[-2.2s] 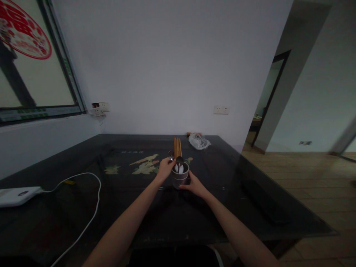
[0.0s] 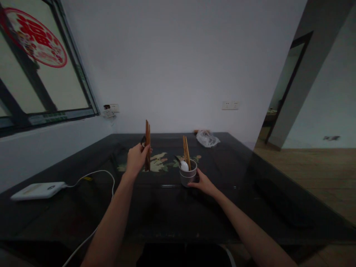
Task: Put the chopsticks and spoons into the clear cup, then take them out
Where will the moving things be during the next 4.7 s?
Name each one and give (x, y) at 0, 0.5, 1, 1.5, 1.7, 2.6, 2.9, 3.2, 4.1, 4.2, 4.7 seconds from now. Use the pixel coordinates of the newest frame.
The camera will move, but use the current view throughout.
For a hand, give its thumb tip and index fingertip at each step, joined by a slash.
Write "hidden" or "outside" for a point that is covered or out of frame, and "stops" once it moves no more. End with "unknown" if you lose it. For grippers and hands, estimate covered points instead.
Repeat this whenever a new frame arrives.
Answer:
bunch of wooden chopsticks with a metal spoon: (148, 146) (147, 163) (146, 167) (148, 168) (148, 168) (146, 173) (146, 174) (146, 172) (146, 175) (145, 178) (145, 179)
left hand: (149, 145)/(149, 148) (148, 164)/(146, 165) (146, 168)/(146, 168) (150, 169)/(146, 169) (152, 169)/(147, 170) (150, 169)/(146, 170) (149, 169)/(146, 169) (149, 170)/(147, 168) (150, 172)/(146, 170) stops

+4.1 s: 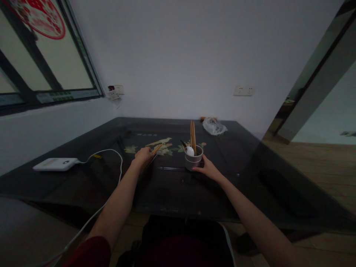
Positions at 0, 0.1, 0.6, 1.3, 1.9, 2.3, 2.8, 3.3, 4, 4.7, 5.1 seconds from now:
left hand: (155, 155)/(152, 153) (155, 155)/(152, 153) (155, 156)/(153, 153) (158, 152)/(156, 149) (163, 156)/(161, 152) (160, 153)/(158, 151) (156, 153)/(153, 153) (155, 154)/(153, 153) (170, 147)/(171, 147) (191, 166)/(191, 154) (192, 165)/(189, 151)

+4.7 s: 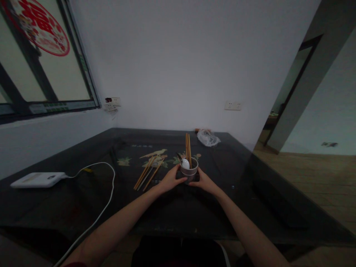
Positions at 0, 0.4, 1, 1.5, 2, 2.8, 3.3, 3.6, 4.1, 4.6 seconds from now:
metal spoon: (180, 159) (180, 159) (180, 159) (180, 156) (180, 157) (140, 156) (139, 165) (140, 165) (141, 166) (144, 168)
left hand: (187, 179)/(186, 166) (187, 178)/(184, 163) (182, 161)/(181, 156) (183, 161)/(184, 157) (183, 161)/(184, 157) (148, 150)/(144, 149) (145, 164)/(141, 160) stops

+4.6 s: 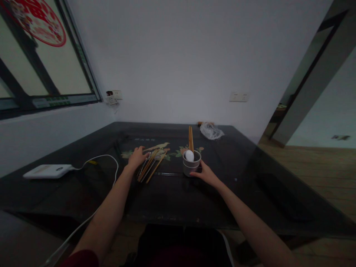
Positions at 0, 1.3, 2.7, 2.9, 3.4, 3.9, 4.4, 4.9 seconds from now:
bunch of wooden chopsticks: (191, 142) (191, 142) (196, 144) (194, 141) (165, 121) (139, 138) (138, 154) (140, 156)
white ceramic spoon: (190, 156) (190, 156) (194, 158) (193, 155) (174, 133) (137, 151) (137, 163) (138, 166)

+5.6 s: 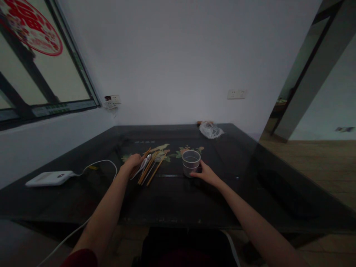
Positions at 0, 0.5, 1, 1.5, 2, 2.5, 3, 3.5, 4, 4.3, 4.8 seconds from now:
left hand: (145, 158)/(141, 162) (141, 162)/(141, 163) (145, 158)/(146, 156) (142, 157)/(142, 156) (142, 160)/(141, 161) (141, 159)/(140, 160) (142, 159)/(141, 159) (140, 160)/(140, 160) (140, 159)/(140, 159) (141, 158)/(141, 159) (145, 156)/(144, 157)

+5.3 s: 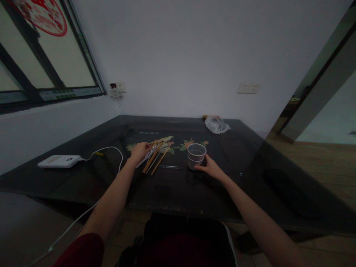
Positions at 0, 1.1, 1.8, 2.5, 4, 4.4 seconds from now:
left hand: (151, 149)/(150, 149) (156, 149)/(154, 146) (157, 151)/(155, 150) (157, 151)/(156, 150) (152, 161)/(147, 164) (153, 158)/(148, 159)

